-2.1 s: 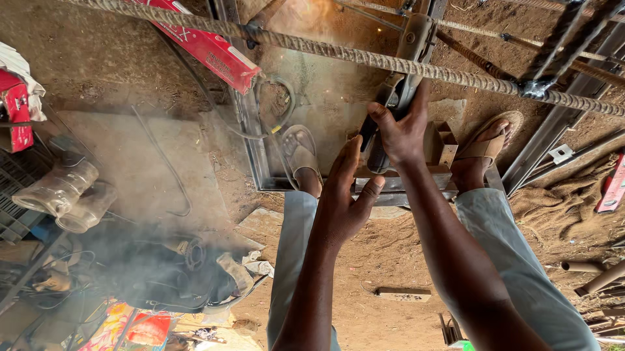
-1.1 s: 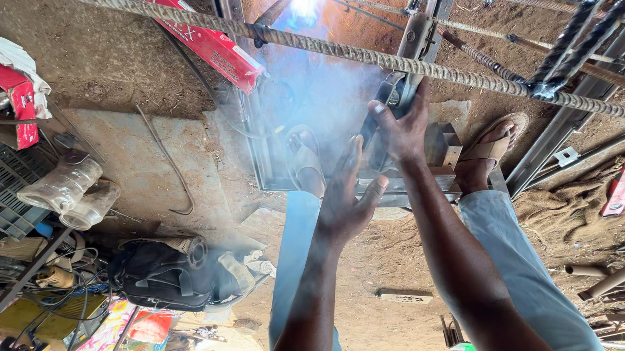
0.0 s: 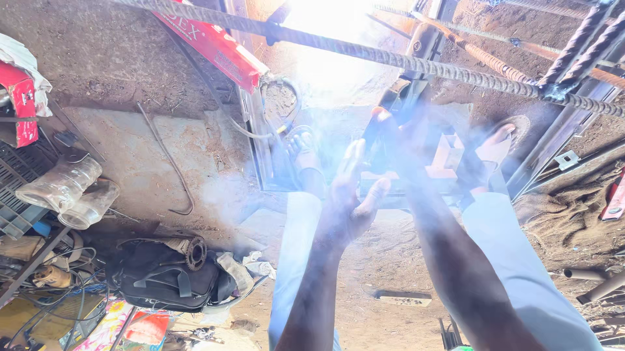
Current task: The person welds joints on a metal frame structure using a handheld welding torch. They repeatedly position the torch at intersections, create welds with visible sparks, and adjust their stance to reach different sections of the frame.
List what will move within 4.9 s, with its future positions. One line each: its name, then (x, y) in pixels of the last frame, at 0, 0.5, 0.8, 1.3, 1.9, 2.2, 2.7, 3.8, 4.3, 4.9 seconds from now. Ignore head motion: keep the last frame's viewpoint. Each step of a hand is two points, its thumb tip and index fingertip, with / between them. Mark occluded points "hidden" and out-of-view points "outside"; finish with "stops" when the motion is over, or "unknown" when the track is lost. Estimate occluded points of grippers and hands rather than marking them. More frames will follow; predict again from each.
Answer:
welding electrode holder (torch): (406, 90) (390, 110) (337, 130) (226, 86) (235, 76) (247, 69) (254, 62) (252, 78) (220, 188) (278, 305)
left hand: (389, 179)/(359, 141) (370, 173)/(344, 140) (349, 176)/(322, 147) (284, 179)/(249, 154) (285, 182)/(255, 157) (289, 181)/(257, 156) (296, 179)/(265, 155) (287, 182)/(259, 156) (254, 180)/(251, 162) (356, 257)/(331, 246)
right hand: (376, 111)/(413, 80) (367, 127)/(405, 97) (330, 152)/(361, 114) (241, 88)/(285, 45) (247, 82)/(294, 37) (260, 75)/(294, 33) (267, 74)/(311, 35) (266, 86)/(305, 43) (274, 188)/(288, 151) (331, 289)/(331, 254)

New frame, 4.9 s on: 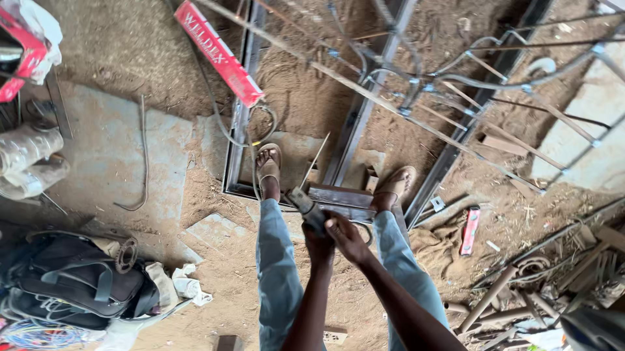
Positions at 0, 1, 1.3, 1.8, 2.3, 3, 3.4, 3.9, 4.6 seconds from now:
welding electrode holder (torch): (311, 212) (317, 179) (318, 157) (318, 142) (328, 127) (334, 126) stops
welded rebar grille frame: (420, 80) (420, 80) (420, 80) (420, 80) (420, 80) (420, 80) (420, 80) (412, 116) (425, 98)
left hand: (333, 224)/(315, 219) (322, 177)/(296, 179) (311, 141)/(311, 150) (315, 131)/(315, 135) (326, 124)/(326, 128) (313, 138)/(309, 132) (323, 92)/(306, 76) unknown
right hand: (328, 224)/(324, 212) (395, 239)/(400, 229) (389, 217)/(392, 208) (391, 213)/(394, 206) (395, 212)/(397, 206) (407, 200)/(407, 195) (462, 157)/(480, 151) (466, 144)/(471, 133) (500, 136)/(489, 139)

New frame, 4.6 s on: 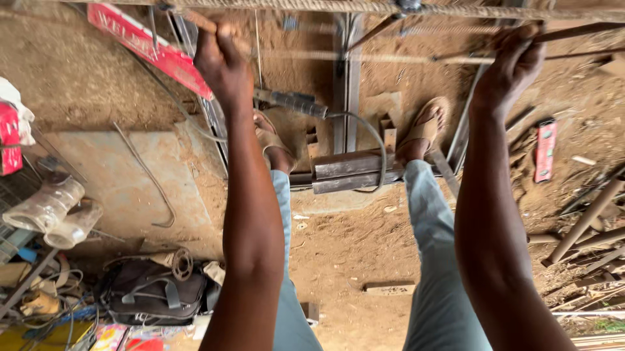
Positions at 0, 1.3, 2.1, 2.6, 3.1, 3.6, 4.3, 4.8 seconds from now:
welded rebar grille frame: (381, 24) (406, 63) (404, 27) (399, 16) (394, 6) outside (391, 14) (378, 53)
left hand: (222, 25)/(227, 26) outside/(231, 6) outside outside outside outside outside unknown
right hand: (526, 34)/(509, 45) outside outside outside outside outside outside outside

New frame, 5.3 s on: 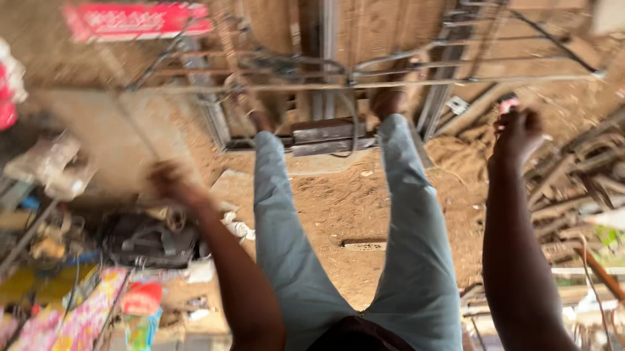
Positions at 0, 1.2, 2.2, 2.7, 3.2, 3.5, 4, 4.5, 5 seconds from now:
welded rebar grille frame: (347, 49) (339, 55) (334, 54) (332, 55) (345, 42) (355, 42) outside outside outside
left hand: (141, 175)/(152, 162) (159, 87)/(168, 72) (137, 115)/(163, 73) (163, 95)/(168, 81) (130, 84)/(144, 75) (53, 71)/(91, 75) outside (251, 272)/(245, 272) (276, 297)/(276, 294)
right hand: (523, 103)/(518, 110) (504, 61)/(501, 41) (552, 80)/(530, 51) (541, 55)/(517, 36) (595, 50)/(558, 29) outside/(613, 8) outside outside outside

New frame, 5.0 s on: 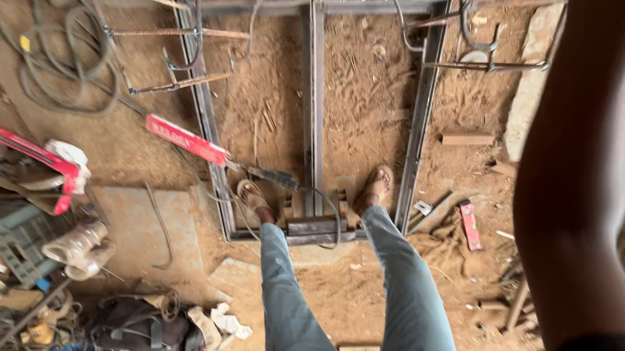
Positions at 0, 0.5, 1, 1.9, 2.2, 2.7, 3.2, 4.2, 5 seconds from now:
welding electrode holder (torch): (273, 176) (273, 176) (273, 176) (277, 151) (280, 143) (314, 102) (323, 105) (344, 52) (337, 47)
welded rebar grille frame: (449, 34) (302, 74) stops
left hand: (241, 299)/(242, 299) (228, 284)/(230, 282) (231, 232)/(234, 232) (232, 183)/(235, 185) (236, 189)/(239, 192) (257, 158)/(260, 156) (309, 120)/(311, 104) (335, 69)/(337, 63) (336, 67)/(338, 57)
right hand: outside (379, 210)/(372, 206) (321, 171)/(316, 172) (279, 160)/(283, 151) (278, 155)/(285, 141) (309, 117)/(316, 97) (315, 113)/(325, 95) (334, 61)/(348, 48) (332, 55)/(346, 46)

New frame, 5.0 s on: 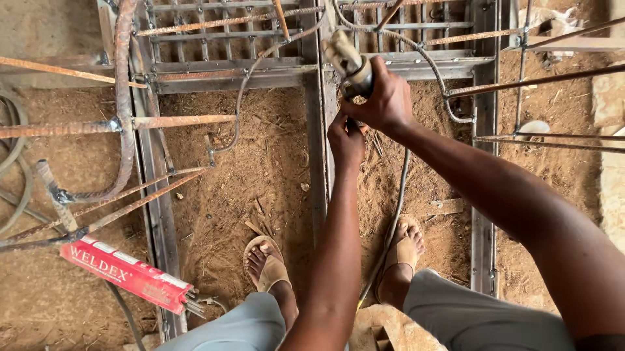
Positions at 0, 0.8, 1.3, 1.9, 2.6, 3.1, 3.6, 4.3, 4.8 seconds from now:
welding electrode holder (torch): (355, 74) (369, 66) (373, 58) (372, 58) (363, 56) (354, 53) (352, 54) (349, 87) (349, 85)
left hand: (355, 118)/(355, 104) (356, 109)/(359, 99) (355, 110)/(354, 104) (354, 103)/(355, 112) (349, 103)/(349, 101) (343, 102)/(345, 105) (344, 101)/(341, 99) (349, 125)/(349, 114) (350, 125)/(351, 115)
right hand: (348, 96)/(369, 74) (354, 91)/(375, 67) (355, 92)/(378, 62) (354, 91)/(374, 63) (348, 91)/(372, 66) (343, 88)/(362, 60) (337, 90)/(358, 62) (340, 116)/(361, 88) (337, 119)/(362, 91)

